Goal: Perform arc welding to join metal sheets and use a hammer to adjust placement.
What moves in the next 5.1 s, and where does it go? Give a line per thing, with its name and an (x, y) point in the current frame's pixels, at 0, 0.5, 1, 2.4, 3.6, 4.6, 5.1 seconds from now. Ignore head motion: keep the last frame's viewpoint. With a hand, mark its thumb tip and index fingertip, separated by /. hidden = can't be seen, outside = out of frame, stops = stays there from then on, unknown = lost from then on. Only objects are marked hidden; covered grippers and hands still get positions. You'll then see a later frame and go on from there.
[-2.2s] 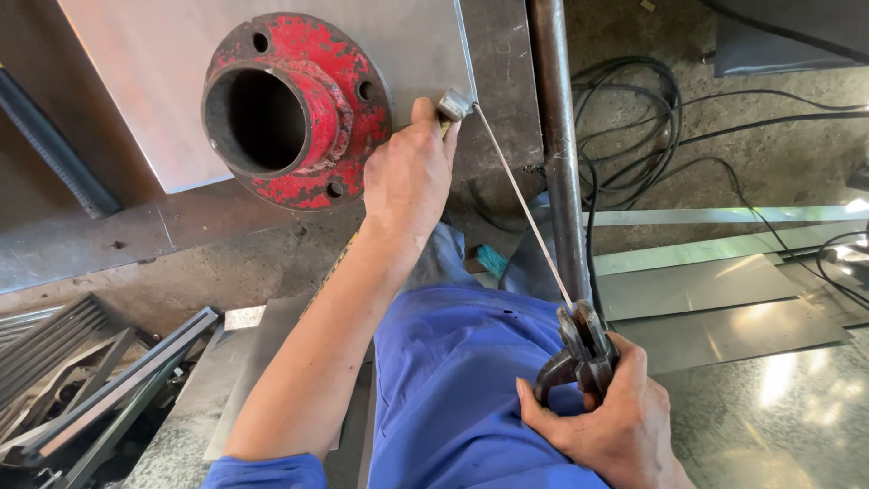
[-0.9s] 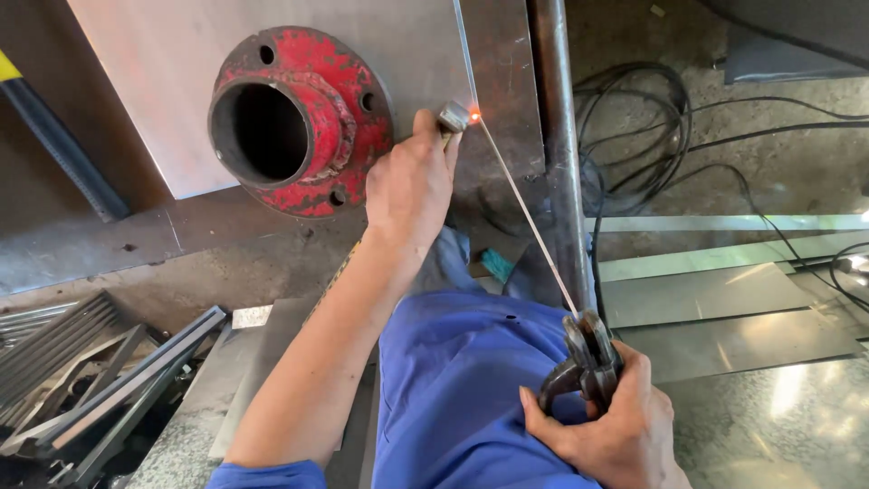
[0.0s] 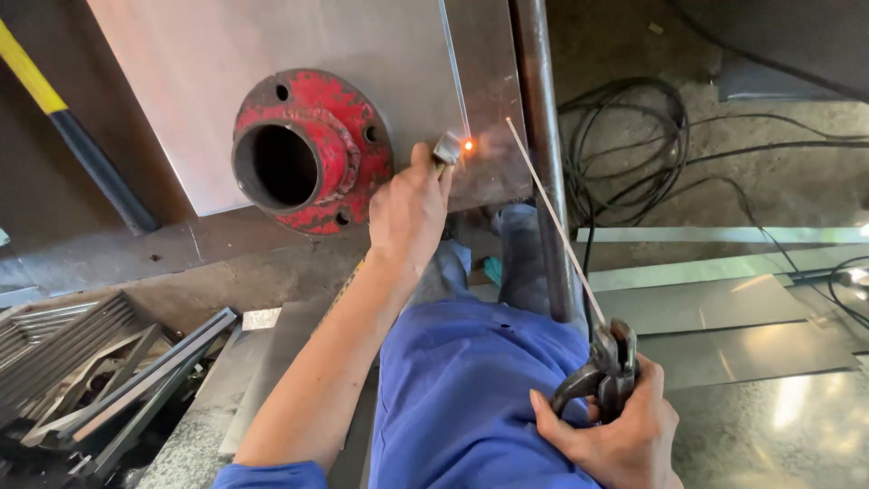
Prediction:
small steel hammer with worn yellow handle: (440, 164) (436, 161) (408, 201) (179, 200) (60, 150) (110, 191) (100, 216)
black electrode holder with welding rod: (610, 369) (566, 366) (408, 455) (115, 428) (101, 433) (101, 406) (104, 396)
left hand: (451, 166)/(426, 168) (448, 169)/(426, 172) (417, 209)/(405, 189) (187, 212)/(171, 195) (64, 190)/(94, 159) (132, 219)/(149, 209) (133, 243)/(139, 243)
right hand: (539, 396)/(618, 357) (485, 367)/(562, 368) (338, 424)/(405, 450) (52, 413)/(134, 419) (38, 413)/(112, 427) (35, 389)/(111, 401) (42, 380)/(118, 390)

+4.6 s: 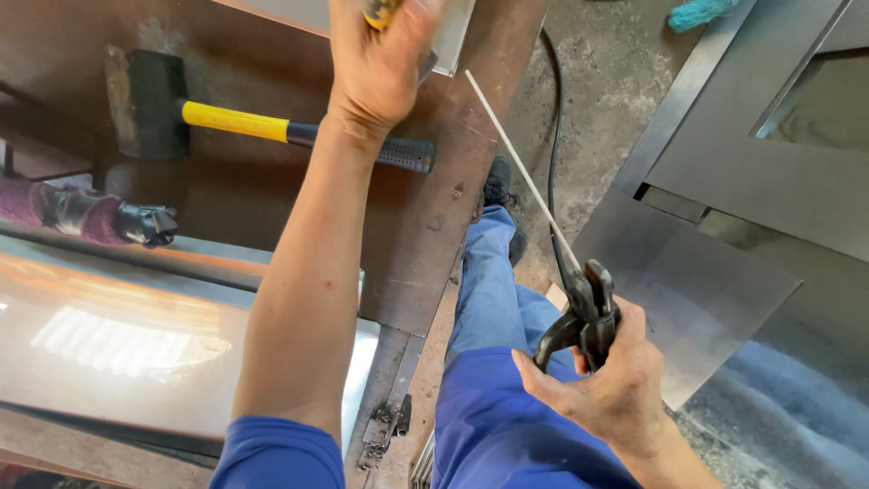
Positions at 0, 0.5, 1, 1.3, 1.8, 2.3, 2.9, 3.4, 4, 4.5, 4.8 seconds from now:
small steel hammer with worn yellow handle: (383, 14) (403, 11) (414, 8) (414, 5) (415, 3) (417, 1) (419, 2) (412, 2) (426, 12) (386, 9) (351, 32)
black electrode holder with welding rod: (591, 316) (579, 310) (578, 306) (578, 305) (576, 302) (584, 304) (583, 305) (601, 304) (630, 310) (676, 273) (700, 201)
left hand: outside/(424, 17) outside/(460, 1) outside/(459, 9) outside/(456, 2) outside/(455, 5) outside outside outside/(444, 7) outside/(450, 49) (440, 2)/(441, 48) (408, 10)/(417, 71)
right hand: (519, 356)/(591, 304) (513, 347)/(583, 293) (512, 344)/(579, 290) (511, 342)/(580, 289) (509, 338)/(576, 281) (511, 338)/(584, 286) (513, 341)/(580, 292) (528, 340)/(601, 290) (549, 347)/(627, 300) (583, 321)/(664, 284) (602, 275)/(691, 224)

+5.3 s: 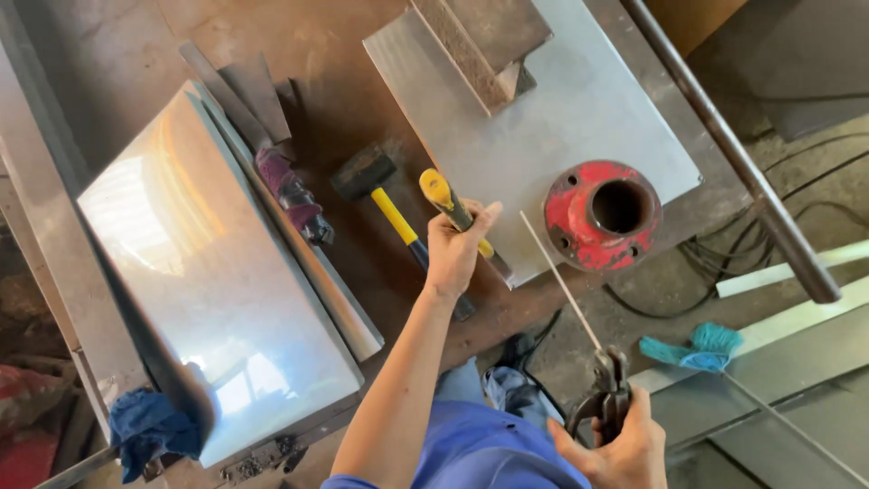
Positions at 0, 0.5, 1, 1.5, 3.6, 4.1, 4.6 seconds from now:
small steel hammer with worn yellow handle: (460, 217) (361, 37) outside outside hidden hidden hidden
black electrode holder with welding rod: (608, 398) (525, 331) (443, 224) (416, 178) (392, 164) stops
left hand: (494, 214)/(489, 225) (393, 22)/(390, 50) outside outside unknown
right hand: (553, 426)/(603, 403) (497, 365)/(534, 314) (441, 242)/(460, 194) (412, 192)/(431, 152) (384, 182)/(408, 140) (386, 181)/(410, 140) (390, 178)/(413, 141)

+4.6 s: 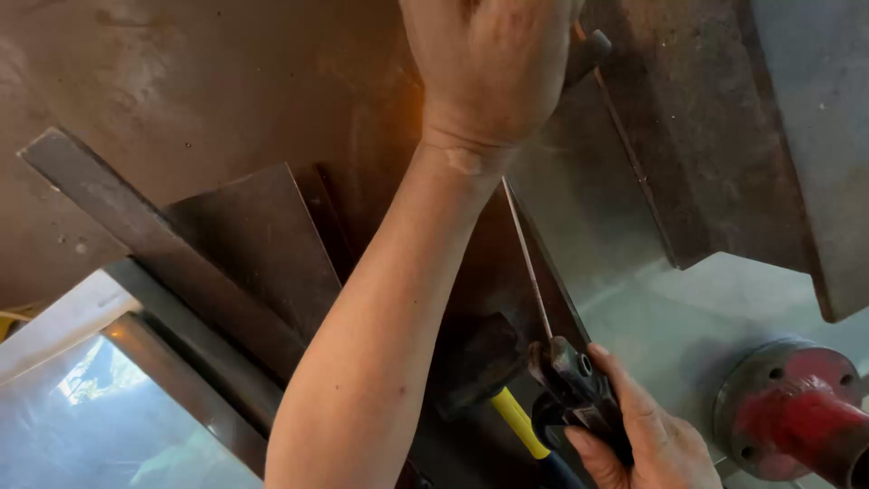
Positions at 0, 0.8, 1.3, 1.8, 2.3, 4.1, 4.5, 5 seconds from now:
small steel hammer with worn yellow handle: hidden (534, 73) (544, 263) (511, 264) (470, 207) outside outside outside
black electrode holder with welding rod: (576, 394) outside outside outside outside outside outside outside
right hand: (572, 426)/(606, 349) outside/(691, 488) outside outside outside outside outside outside

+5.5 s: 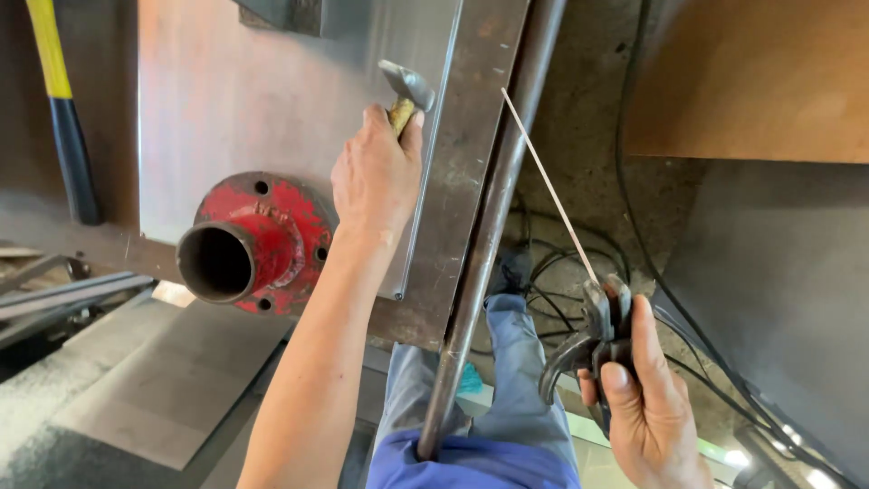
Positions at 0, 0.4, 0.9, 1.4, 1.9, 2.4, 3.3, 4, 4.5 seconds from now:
small steel hammer with worn yellow handle: (399, 120) (407, 128) (409, 128) (409, 120) (410, 118) (414, 102) stops
black electrode holder with welding rod: (606, 340) (597, 320) (599, 304) (600, 297) (596, 299) (605, 284) stops
right hand: (611, 375)/(643, 308) (606, 352)/(621, 289) (614, 330)/(628, 274) (611, 318)/(625, 267) (606, 313)/(630, 268) (622, 304)/(633, 258) (620, 299)/(631, 253) (620, 296)/(631, 252) (618, 305)/(632, 261)

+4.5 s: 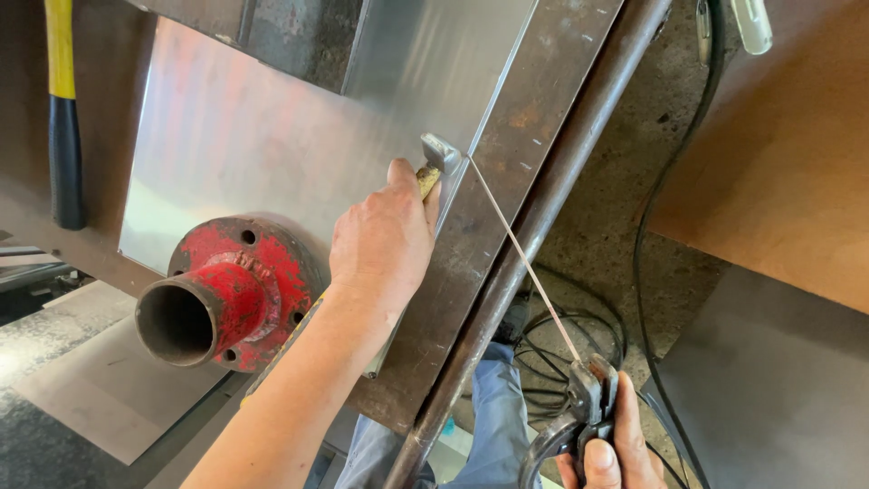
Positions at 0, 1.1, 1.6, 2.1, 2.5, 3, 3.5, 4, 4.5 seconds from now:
small steel hammer with worn yellow handle: (425, 181) (423, 182) (422, 181) (422, 181) (423, 180) (423, 180) (440, 156) (453, 124) (399, 352)
black electrode holder with welding rod: (591, 409) (583, 410) (596, 414) (586, 413) (590, 415) (595, 416) (611, 460) outside outside
left hand: (438, 188)/(401, 191) (439, 190)/(402, 190) (438, 188)/(400, 190) (437, 190)/(404, 187) (438, 187)/(400, 191) (438, 189)/(400, 192) (449, 183)/(416, 181) (449, 178)/(420, 173) (298, 430)/(277, 411)
right hand: (605, 442)/(630, 386) (597, 430)/(619, 381) (611, 438)/(627, 383) (607, 427)/(616, 385) (601, 446)/(631, 389) (603, 445)/(635, 388) (630, 488)/(662, 431) outside/(652, 477) outside

